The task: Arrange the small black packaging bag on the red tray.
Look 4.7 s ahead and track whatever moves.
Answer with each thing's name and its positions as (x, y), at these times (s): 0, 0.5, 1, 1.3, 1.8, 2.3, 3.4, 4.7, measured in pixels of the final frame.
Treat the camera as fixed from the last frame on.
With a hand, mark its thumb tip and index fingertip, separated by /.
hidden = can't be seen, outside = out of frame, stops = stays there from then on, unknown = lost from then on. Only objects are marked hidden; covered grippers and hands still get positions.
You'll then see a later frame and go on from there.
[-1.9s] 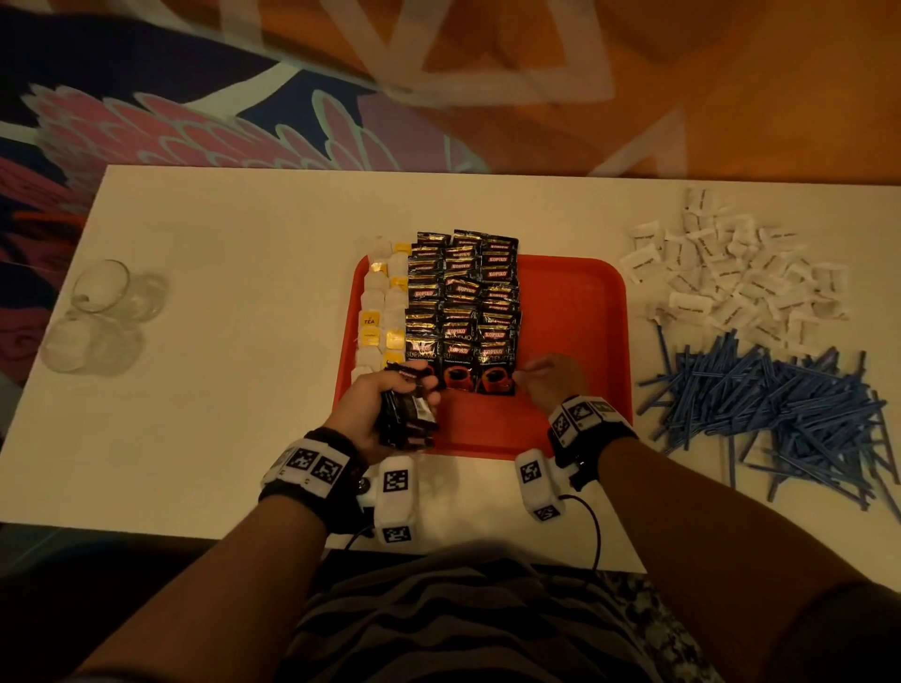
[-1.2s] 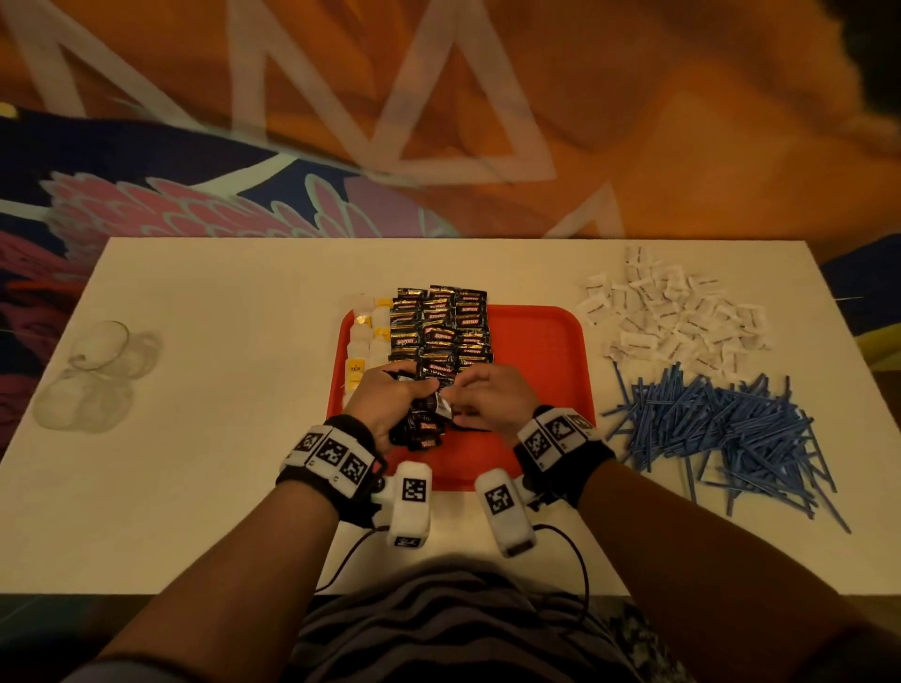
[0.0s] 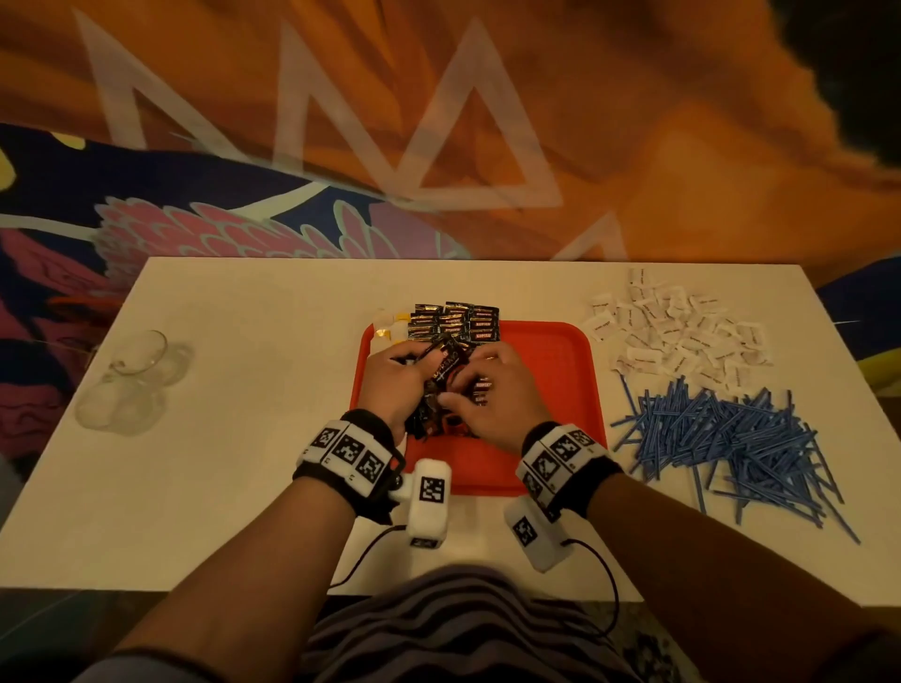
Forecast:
stack of black sachets: (427, 406) (401, 432) (376, 455) (337, 473) (311, 479) (347, 462) (427, 422) hidden
black coffee sachet: (450, 363) (428, 400) (428, 433) (428, 438) (420, 426) stops
black coffee sachet: hidden hidden hidden hidden hidden hidden (459, 386) (453, 431)
left hand: (440, 357)/(444, 353) (429, 366)/(423, 378) (401, 391)/(397, 412) (357, 426)/(360, 438) (330, 431)/(336, 441) (350, 441)/(363, 420) (447, 366)/(451, 374) (412, 451)/(424, 418)
right hand: (443, 393)/(457, 383) (437, 412)/(440, 406) (437, 439)/(440, 446) (441, 449)/(448, 440) (434, 435)/(441, 422) (441, 425)/(451, 418) (468, 397)/(469, 386) (461, 437)/(471, 430)

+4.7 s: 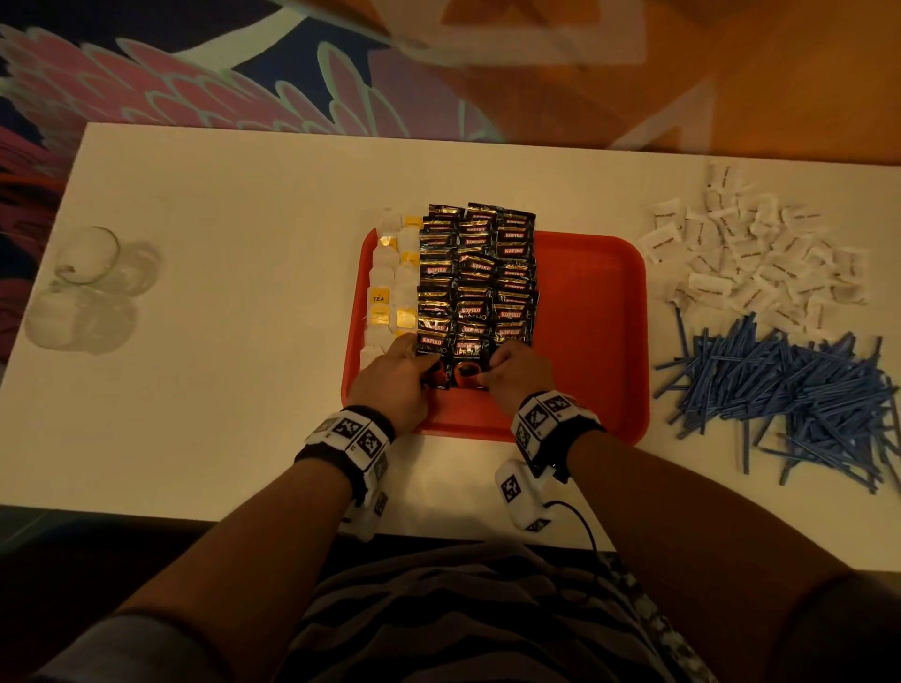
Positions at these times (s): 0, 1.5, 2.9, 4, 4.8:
stack of black sachets: hidden (434, 307) (417, 295) (406, 323) (392, 383)
black coffee sachet: hidden hidden (476, 317) (512, 355) (508, 392)
left hand: (421, 390)/(437, 351) (456, 294)/(456, 281) (465, 296)/(460, 280) (438, 310)/(440, 318) (416, 362)/(417, 361)
right hand: (479, 375)/(492, 367) (441, 334)/(434, 326) (473, 317)/(483, 317) (524, 354)/(526, 346) (518, 377)/(528, 370)

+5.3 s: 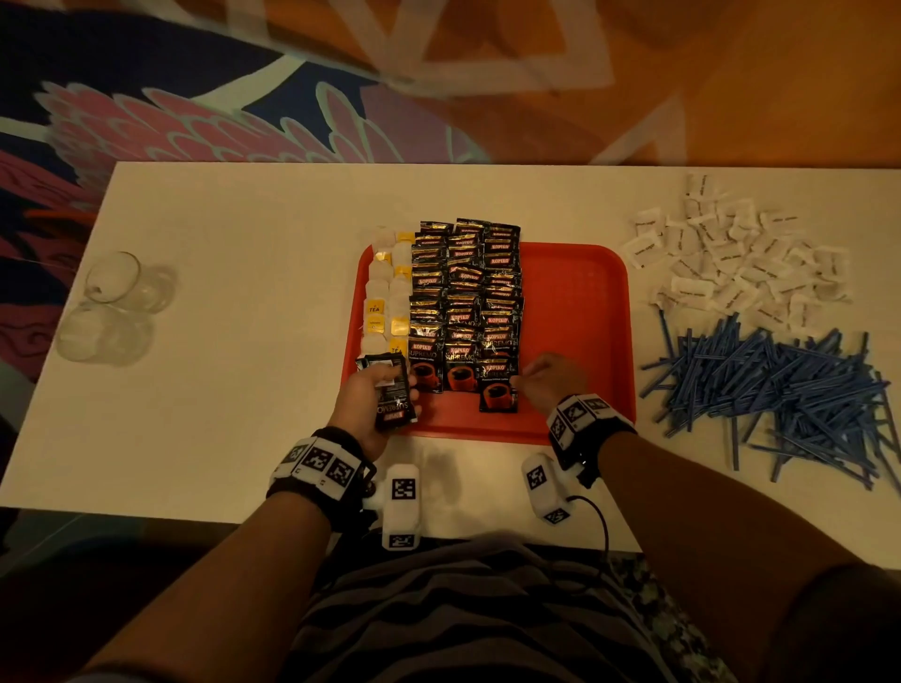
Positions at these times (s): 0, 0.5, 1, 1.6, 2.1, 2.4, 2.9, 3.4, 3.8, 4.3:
stack of black sachets: (387, 389) (418, 362) (400, 344) (384, 338) (326, 383) (313, 388) (314, 390) (361, 390) (380, 374) (390, 342)
black coffee sachet: hidden hidden (439, 341) (423, 364) (428, 388) stops
black coffee sachet: hidden hidden hidden hidden hidden hidden hidden hidden (415, 358) (437, 368)
left hand: (399, 374)/(411, 367) (441, 345)/(432, 334) (431, 321)/(436, 328) (416, 330)/(412, 324) (346, 363)/(353, 368) (333, 371)/(343, 374) (338, 373)/(345, 375) (374, 374)/(390, 374) (401, 339)/(412, 359) (430, 342)/(426, 325)
right hand: (513, 377)/(522, 373) (454, 353)/(462, 345) (471, 331)/(447, 327) (430, 371)/(433, 359) (435, 398)/(442, 395) (432, 394)/(443, 390) (433, 392)/(448, 381) (439, 370)/(452, 365) (427, 364)/(431, 360) (463, 360)/(459, 352)

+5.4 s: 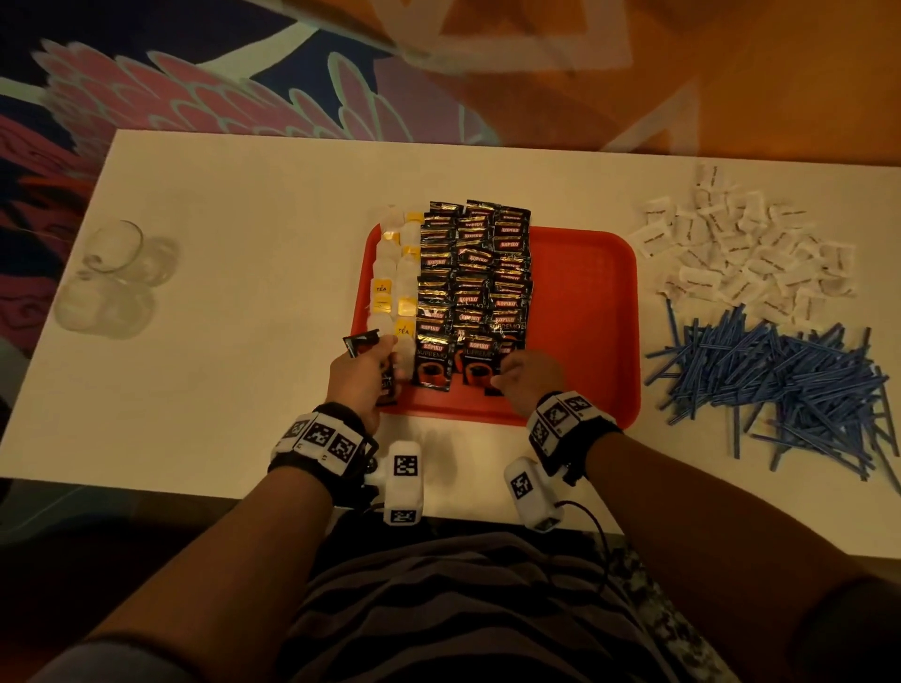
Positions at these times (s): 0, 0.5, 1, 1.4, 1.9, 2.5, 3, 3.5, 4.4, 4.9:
stack of black sachets: (372, 356) (359, 365) (376, 372) (416, 351) (416, 331) (401, 336) (396, 337) (359, 358) (387, 358) hidden
black coffee sachet: hidden hidden hidden hidden (479, 330) (455, 351) (429, 362) (445, 390) stops
left hand: (394, 340)/(397, 342) (383, 347)/(386, 351) (380, 357)/(400, 352) (432, 337)/(424, 328) (452, 335)/(449, 328) (436, 335)/(433, 328) (422, 337)/(420, 338) (376, 345)/(379, 355) (403, 360)/(403, 356) (404, 297)/(438, 334)
right hand: (494, 375)/(498, 367) (478, 376)/(491, 368) (494, 372)/(503, 364) (469, 351)/(482, 359) (501, 332)/(507, 316) (458, 329)/(468, 321) (441, 369)/(443, 364) (452, 391)/(461, 386) (439, 354)/(451, 367) (455, 334)/(447, 325)

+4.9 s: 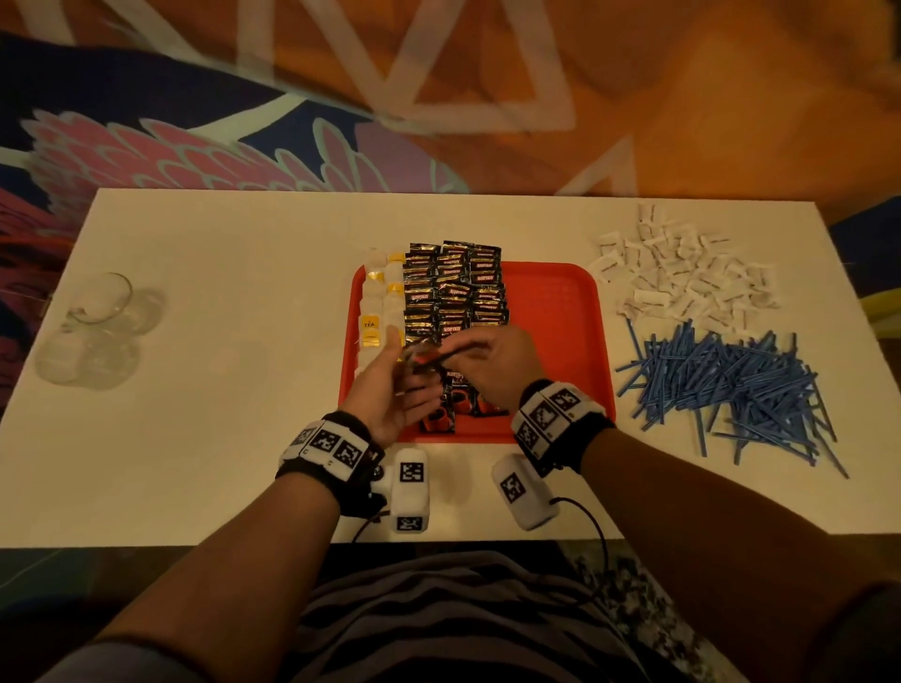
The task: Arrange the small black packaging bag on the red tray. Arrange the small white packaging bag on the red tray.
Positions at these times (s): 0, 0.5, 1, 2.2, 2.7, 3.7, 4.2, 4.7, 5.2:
black coffee sachet: (434, 358) (464, 378) (475, 396) (475, 410) stops
handful of white packets: (659, 296) (659, 296) (659, 296) (659, 296) (659, 296) (658, 313) (655, 281) (677, 281) (643, 275)
left hand: (398, 327)/(430, 360) (458, 344)/(462, 348) (438, 379)/(434, 379) (434, 414)/(439, 408) (425, 397)/(425, 390) (610, 353)/(602, 350) unknown
right hand: (447, 357)/(440, 349) (467, 379)/(474, 372) (489, 406)/(489, 399) (498, 407)/(511, 388) (503, 400)/(517, 375) (658, 323)/(666, 304) (651, 293)/(648, 277) (681, 269)/(684, 268) (662, 268)/(663, 262)

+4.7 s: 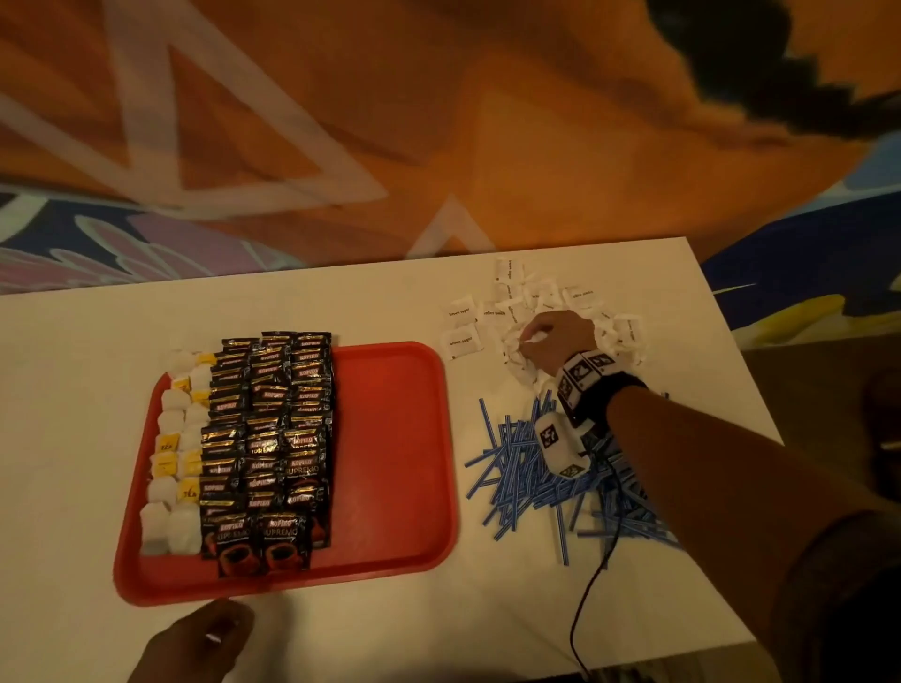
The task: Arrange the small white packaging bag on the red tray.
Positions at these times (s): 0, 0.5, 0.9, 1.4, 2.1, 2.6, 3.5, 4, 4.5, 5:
handful of white packets: (528, 352) (396, 414) (197, 493) (130, 531) (108, 498) (149, 472) (162, 472) (170, 467) (218, 449) (258, 458)
small white packet: hidden hidden hidden (206, 423) (244, 425) (266, 412) (351, 357) (350, 357) (314, 357) hidden
left hand: (255, 619)/(253, 622) (336, 354)/(342, 322) (239, 371)/(296, 401) (185, 419)/(218, 417) (214, 419)/(219, 413) (238, 398)/(236, 393) (199, 422)/(203, 422) (207, 422)/(212, 422) (251, 412)/(263, 396) (300, 428)/(313, 385)
right hand: (519, 344)/(524, 342) (414, 394)/(406, 391) (240, 456)/(230, 413) (228, 423)/(198, 403) (241, 392)/(242, 403) (269, 418)/(272, 406) (355, 354)/(367, 357) (360, 358)/(373, 352) (310, 369)/(308, 363) (290, 411)/(290, 387)

